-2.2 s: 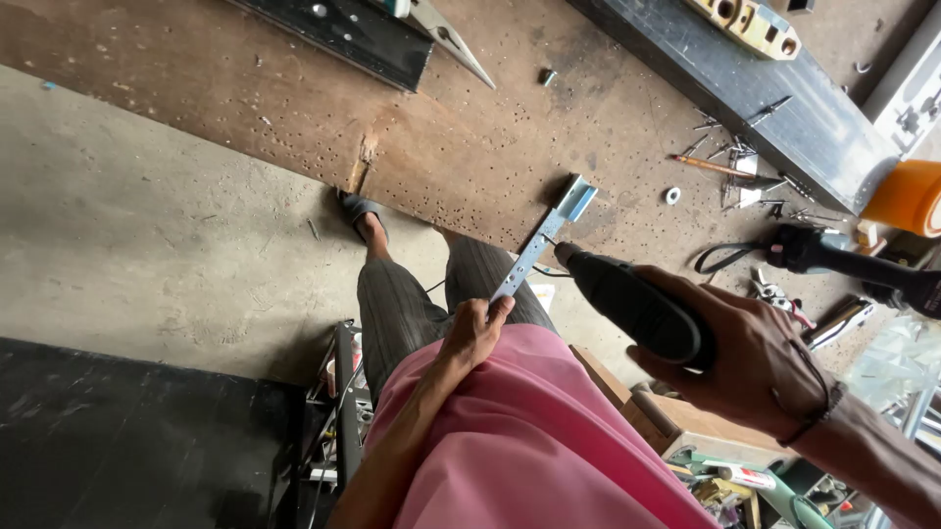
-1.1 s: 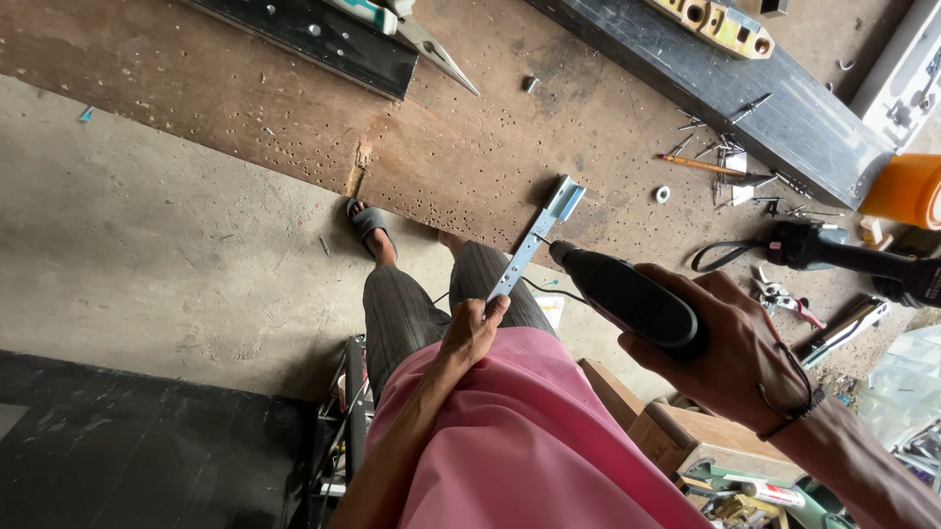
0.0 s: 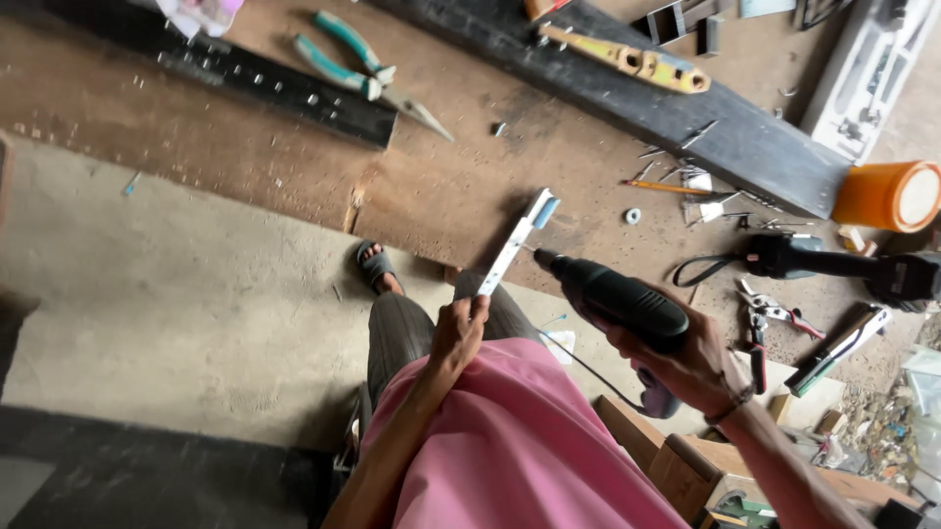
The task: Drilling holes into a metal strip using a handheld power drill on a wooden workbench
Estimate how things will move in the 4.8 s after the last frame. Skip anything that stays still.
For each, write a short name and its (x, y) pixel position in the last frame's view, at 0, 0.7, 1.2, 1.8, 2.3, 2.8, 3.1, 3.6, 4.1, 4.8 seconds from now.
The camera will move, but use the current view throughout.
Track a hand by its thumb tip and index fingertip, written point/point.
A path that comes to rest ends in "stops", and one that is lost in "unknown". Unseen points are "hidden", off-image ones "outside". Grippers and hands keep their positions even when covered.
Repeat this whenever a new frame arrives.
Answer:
dark corded power drill: (617, 301) (719, 244) (633, 253) (643, 252) (636, 248) (640, 252) (639, 252) (624, 248) (596, 201) (629, 259)
silver metal strip with holes: (516, 242) (678, 90) (637, 88) (624, 95) (622, 147) (635, 158) (631, 156) (611, 171) (615, 180) (656, 182)
left hand: (485, 293)/(482, 326) (549, 176)/(477, 156) (660, 213)/(646, 202) (650, 171)/(652, 171) (679, 197)/(641, 181) (683, 209)/(650, 197) (671, 211)/(656, 197) (632, 179)/(634, 189) (614, 185)/(583, 169) (645, 185)/(628, 195)
right hand: (612, 343)/(621, 286) (725, 266)/(708, 244) (738, 215)/(748, 219) (779, 210)/(778, 191) (695, 189)/(691, 187) (705, 192)/(700, 203) (659, 200)/(666, 202) (667, 186)/(656, 207) (590, 238)/(593, 233) (621, 204)/(618, 194)

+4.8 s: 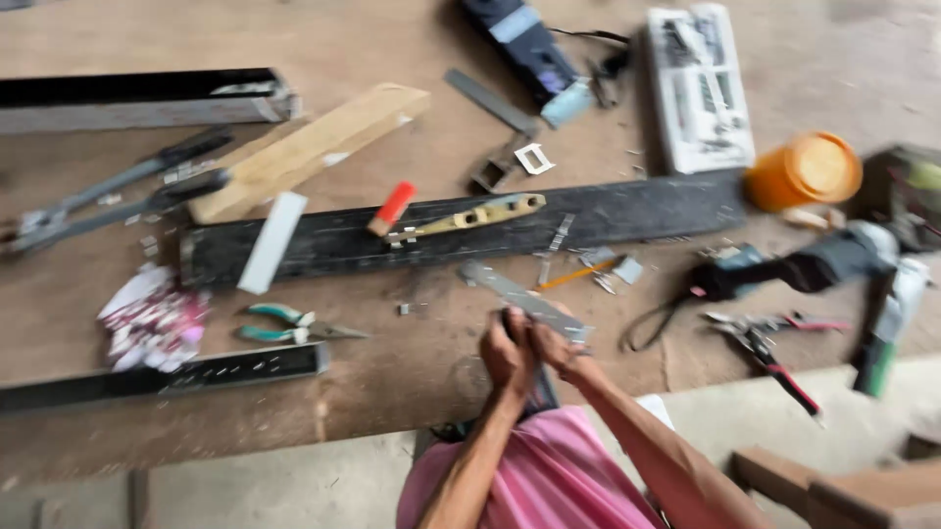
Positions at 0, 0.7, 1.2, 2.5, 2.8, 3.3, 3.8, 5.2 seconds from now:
dark corded power drill: (535, 375) (543, 392) (554, 408) (547, 426) (527, 448) (512, 487) (466, 465) (486, 439)
silver metal strip with holes: (525, 301) (482, 316) (483, 331) (417, 395) (405, 402) (442, 417) (459, 387) (464, 381)
left hand: (513, 312)/(513, 319) (511, 312)/(523, 331) (512, 329)/(516, 343) (444, 379)/(469, 375) (437, 389)/(454, 387) (416, 457)/(396, 441) (450, 434)/(469, 449) (463, 431)/(477, 450)
right hand: (528, 319)/(526, 308) (512, 313)/(520, 329) (512, 325)/(531, 343) (560, 463)/(568, 403) (541, 492)/(545, 424) outside/(509, 453) (488, 502)/(462, 439) (496, 480)/(491, 413)

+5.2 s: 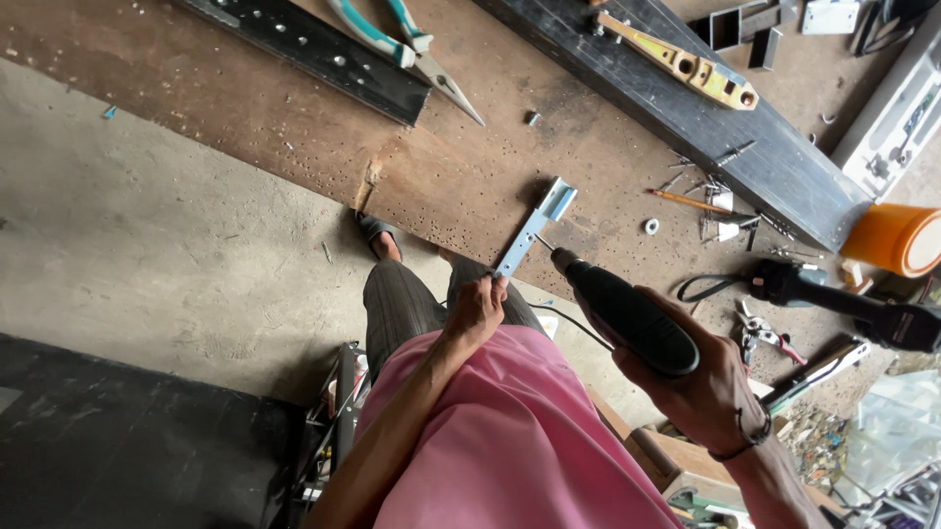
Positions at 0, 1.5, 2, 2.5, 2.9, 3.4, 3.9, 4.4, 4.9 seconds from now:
dark corded power drill: (629, 316) (645, 330) (623, 316) (619, 314) (619, 315) (605, 310) (579, 291) stops
silver metal strip with holes: (531, 231) (516, 244) (513, 252) stops
left hand: (505, 277)/(501, 300) (490, 289)/(478, 308) (488, 295)/(477, 315) stops
right hand: (626, 360)/(649, 293) (637, 369)/(665, 308) (619, 357)/(642, 295) (612, 356)/(637, 293) (613, 357)/(635, 293) (601, 354)/(617, 284) (578, 330)/(580, 258) stops

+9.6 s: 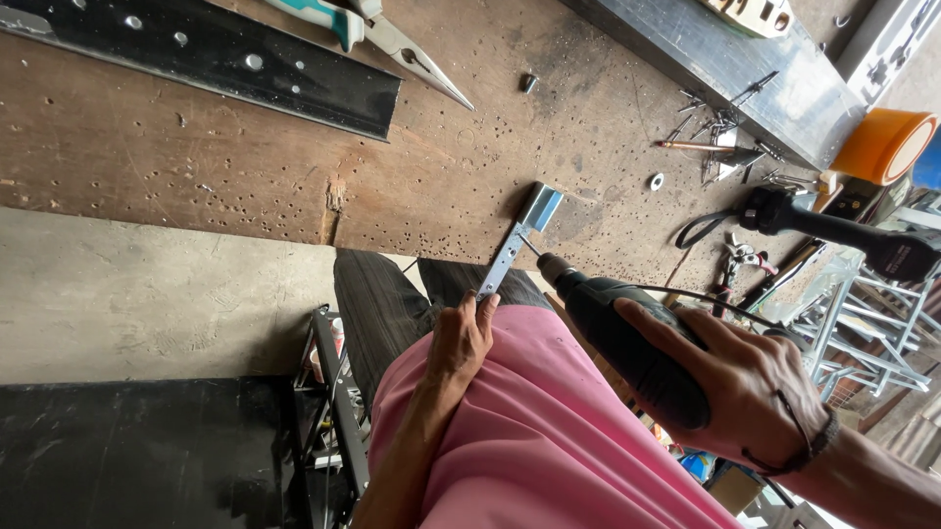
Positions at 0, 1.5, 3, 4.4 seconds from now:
right hand: (637, 376)/(629, 311) (645, 374)/(630, 310) (650, 369)/(627, 308) (656, 373)/(628, 312)

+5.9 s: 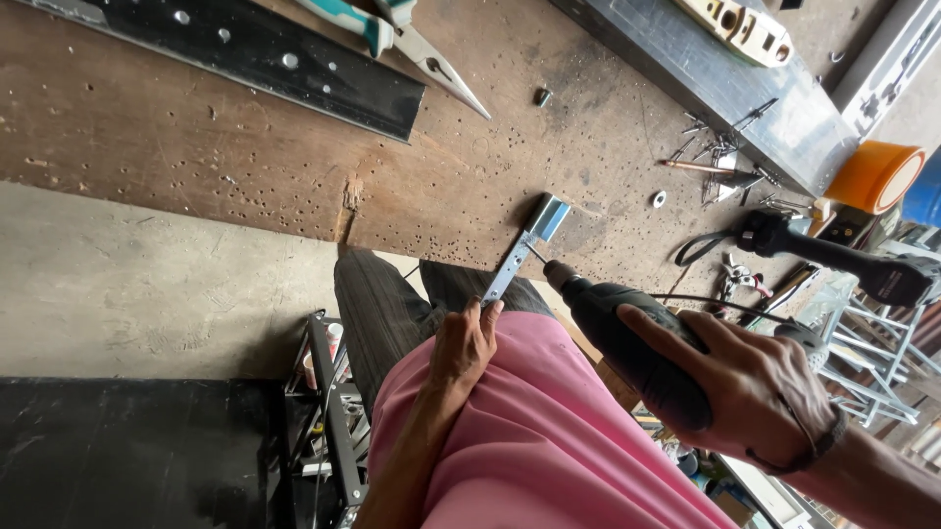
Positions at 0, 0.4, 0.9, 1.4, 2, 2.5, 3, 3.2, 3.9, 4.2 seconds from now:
dark corded power drill: (632, 347) (647, 327) (651, 333) (659, 347) (742, 377) (777, 348) (768, 345) (781, 344) (773, 331) (769, 342)
silver metal strip with holes: (522, 248) (520, 248) (512, 240) (510, 242) (511, 239) (193, 441) (393, 354) (534, 299) (422, 335) (565, 290)
left hand: (500, 304)/(487, 319) (498, 304)/(483, 316) (492, 305)/(472, 310) (487, 292)/(466, 311) (491, 295)/(467, 310) (209, 484)/(221, 499) (402, 424)/(391, 434) (514, 349)/(486, 346) (432, 393)/(433, 415) (540, 333)/(512, 350)
right hand: (656, 371)/(633, 315) (647, 363)/(648, 290) (701, 357)/(685, 311) (663, 389)/(657, 325) (741, 426)/(749, 348) (782, 379)/(775, 352) (771, 380)/(770, 329) (782, 376)/(777, 328) (771, 364)/(777, 318) (765, 382)/(766, 317)

